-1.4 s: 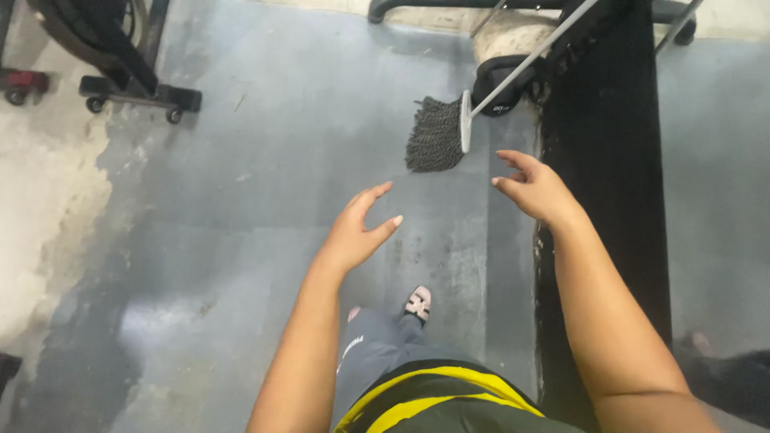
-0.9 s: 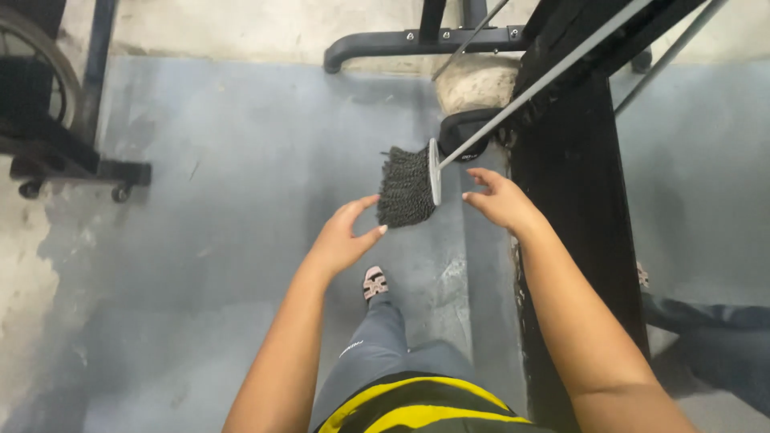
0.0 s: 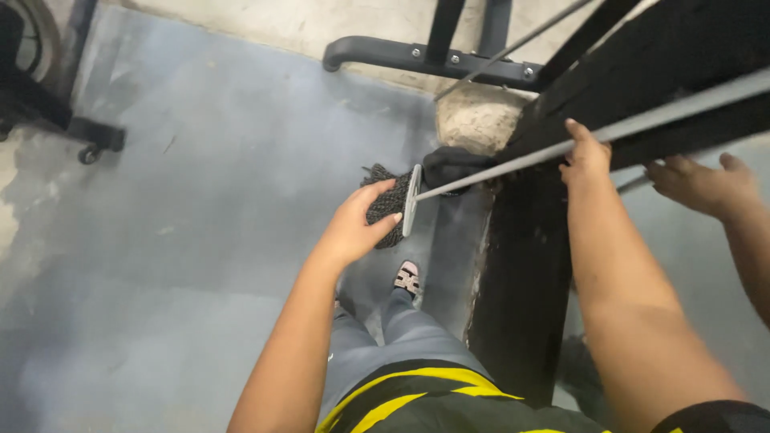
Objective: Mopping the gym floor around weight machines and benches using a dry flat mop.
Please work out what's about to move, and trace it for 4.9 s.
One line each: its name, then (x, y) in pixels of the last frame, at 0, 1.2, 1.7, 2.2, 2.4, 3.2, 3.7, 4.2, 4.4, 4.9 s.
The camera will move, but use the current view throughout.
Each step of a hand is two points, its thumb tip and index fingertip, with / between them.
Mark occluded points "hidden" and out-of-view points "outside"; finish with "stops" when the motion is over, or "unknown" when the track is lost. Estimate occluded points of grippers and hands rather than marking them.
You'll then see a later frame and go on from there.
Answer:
gray long-handled mop with dark string head: (414, 198) (353, 195) (210, 118) (168, 77) (183, 86) (199, 87) (257, 96) (266, 96) (235, 80) (105, 31)
left hand: (397, 218)/(391, 182) (465, 166)/(451, 149) (300, 102)/(290, 81) (252, 94)/(254, 77) (243, 89)/(245, 76) (321, 112)/(315, 92) (405, 78)/(407, 64) (426, 89)/(429, 83) (379, 84)/(384, 80) (186, 42)/(194, 12)
right hand: (569, 122)/(586, 126) (589, 67)/(596, 89) (328, 31)/(359, 53) (239, 90)/(234, 72) (229, 87)/(224, 62) (338, 96)/(329, 83) (454, 44)/(431, 35) (473, 65)/(459, 51) (419, 66)/(406, 53) (204, 1)/(202, 3)

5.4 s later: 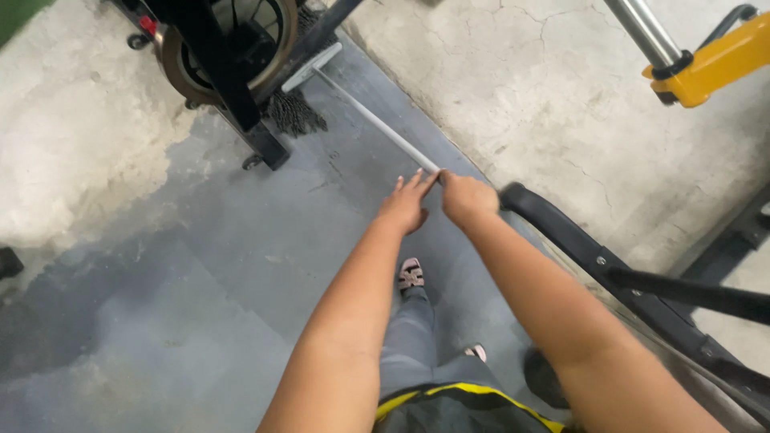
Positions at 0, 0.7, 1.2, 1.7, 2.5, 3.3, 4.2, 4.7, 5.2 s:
gray long-handled mop with dark string head: (313, 67) (457, 232) (454, 205) (372, 72) (336, 59) (443, 251) (330, 148) (273, 116) (336, 218)
left hand: (420, 214)/(436, 171) (592, 333)/(598, 326) (582, 323)/(585, 316) (465, 175)/(471, 165) (414, 179)/(441, 147) (580, 313)/(596, 309) (434, 263)/(451, 245) (354, 255)/(363, 212) (423, 319)/(459, 281)
right hand: (452, 192)/(443, 178) outside/(696, 416) (684, 429)/(677, 386) (521, 211)/(513, 195) (473, 183)/(465, 174) outside/(702, 395) (487, 318)/(481, 292) (410, 250)/(405, 230) (522, 375)/(508, 340)

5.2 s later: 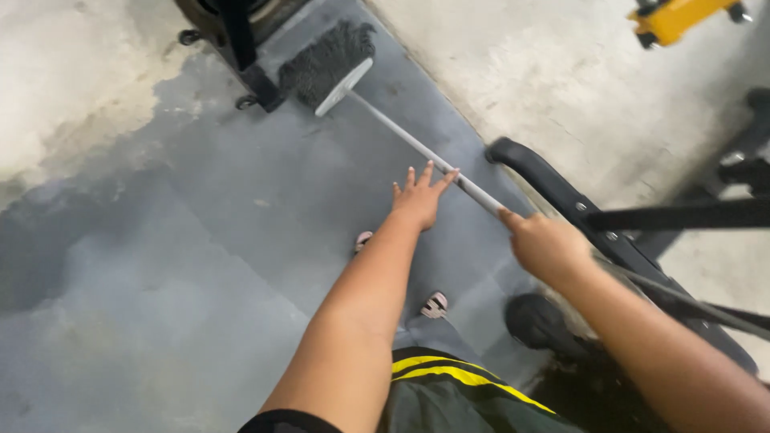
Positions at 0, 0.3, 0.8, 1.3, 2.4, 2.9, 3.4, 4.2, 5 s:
gray long-handled mop with dark string head: (344, 88) (386, 172) (319, 188) (210, 135) (190, 233) (113, 185) outside (16, 183) (86, 202)
left hand: (421, 207)/(456, 169) (506, 249)/(524, 236) (457, 251)/(457, 238) (338, 221)/(346, 204) (322, 316)/(324, 297) (238, 292)/(243, 258) (126, 251)/(118, 206) (177, 282)/(187, 253) (218, 323)/(241, 306)
right hand: (516, 235)/(503, 209) (636, 332)/(603, 288) (546, 309)/(530, 278) (386, 264)/(377, 242) (367, 409)/(349, 367) (256, 342)/(249, 308) (134, 241)/(137, 222) (146, 342)/(146, 296) (231, 394)/(228, 356)

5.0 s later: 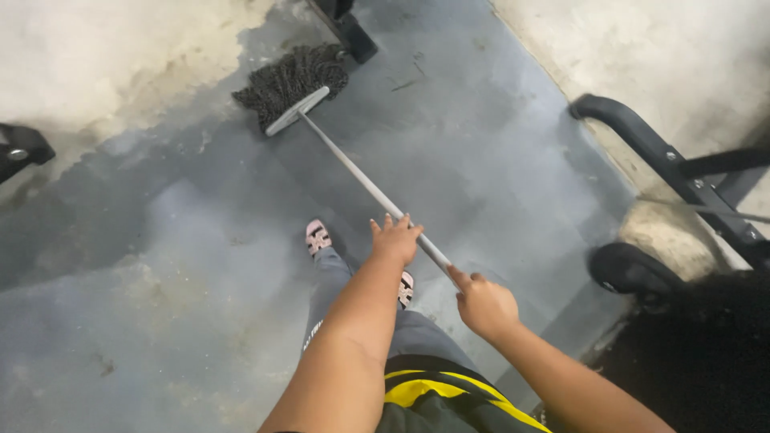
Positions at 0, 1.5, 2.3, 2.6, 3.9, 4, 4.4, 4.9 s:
gray long-handled mop with dark string head: (298, 111) outside (233, 75) (252, 88) outside outside outside outside
left hand: (407, 242)/(421, 228) (226, 101)/(222, 43) (370, 198)/(394, 171) (391, 209)/(398, 196) (143, 9)/outside (126, 5)/outside (163, 28)/outside (293, 95)/(308, 86)
right hand: (460, 295)/(449, 262) (267, 87)/(255, 67) (433, 230)/(412, 191) (436, 258)/(429, 210) outside outside (196, 27)/outside (322, 102)/(312, 70)

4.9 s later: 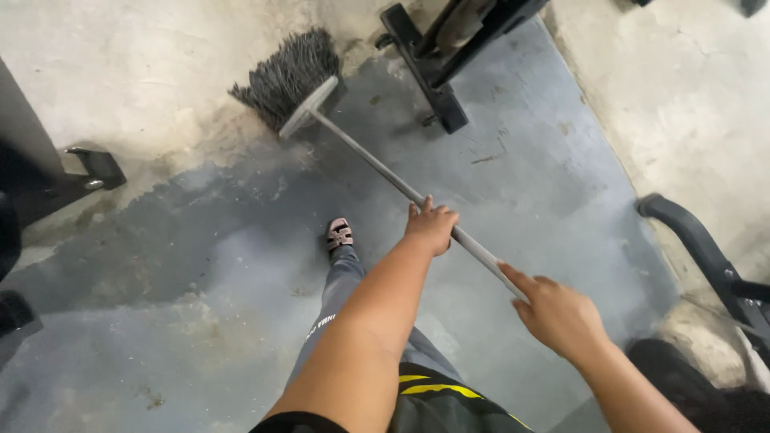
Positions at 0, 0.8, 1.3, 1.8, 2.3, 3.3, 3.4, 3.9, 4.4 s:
gray long-handled mop with dark string head: (309, 107) (258, 73) outside outside (270, 129) (102, 54) (60, 28) (60, 45) (201, 207)
left hand: (441, 234)/(454, 223) (398, 205)/(406, 197) (254, 118)/(244, 70) (268, 134)/(266, 97) (434, 235)/(444, 228) (254, 172)/(253, 141) (225, 167)/(215, 137) (228, 223)/(235, 175) (342, 328)/(366, 297)
right hand: (518, 305)/(504, 261) (450, 262)/(444, 232) (260, 50)/(249, 33) (317, 128)/(297, 99) (530, 305)/(511, 264) (292, 197)/(266, 171) (228, 179)/(216, 155) (247, 222)/(228, 187) (409, 421)/(401, 373)

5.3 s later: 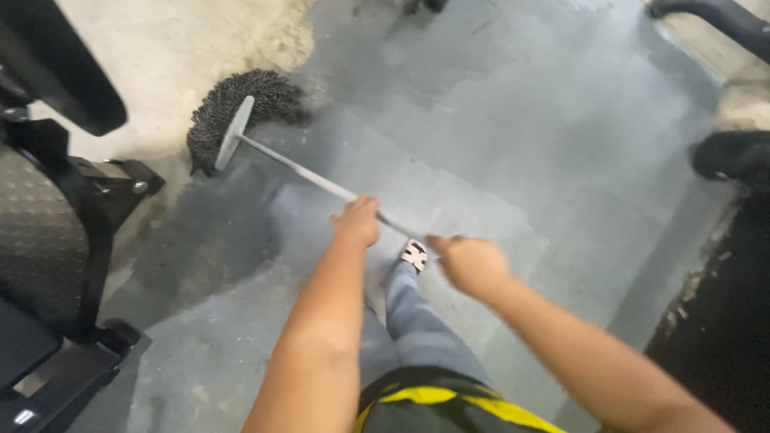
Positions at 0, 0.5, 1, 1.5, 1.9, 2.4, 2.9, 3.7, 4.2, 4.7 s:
gray long-handled mop with dark string head: (236, 133) (147, 124) (244, 200) (384, 273) (341, 300) (181, 306) (123, 310) (356, 298) (271, 350) (112, 389)
left hand: (365, 224)/(375, 205) (291, 261)/(303, 222) (387, 287)/(411, 256) (563, 337)/(559, 324) (506, 312)/(500, 298) (324, 303)/(321, 270) (297, 309)/(280, 282) (575, 307)/(548, 286) (456, 282)/(433, 272) (262, 301)/(244, 291)
right hand: (443, 259)/(430, 237) (317, 254)/(305, 235) (466, 337)/(452, 302) (707, 415)/(683, 374) (644, 385)/(621, 347) (405, 322)/(381, 305) (340, 340)/(326, 320) (688, 327)/(670, 294) (539, 317)/(525, 286) (281, 316)/(278, 306)

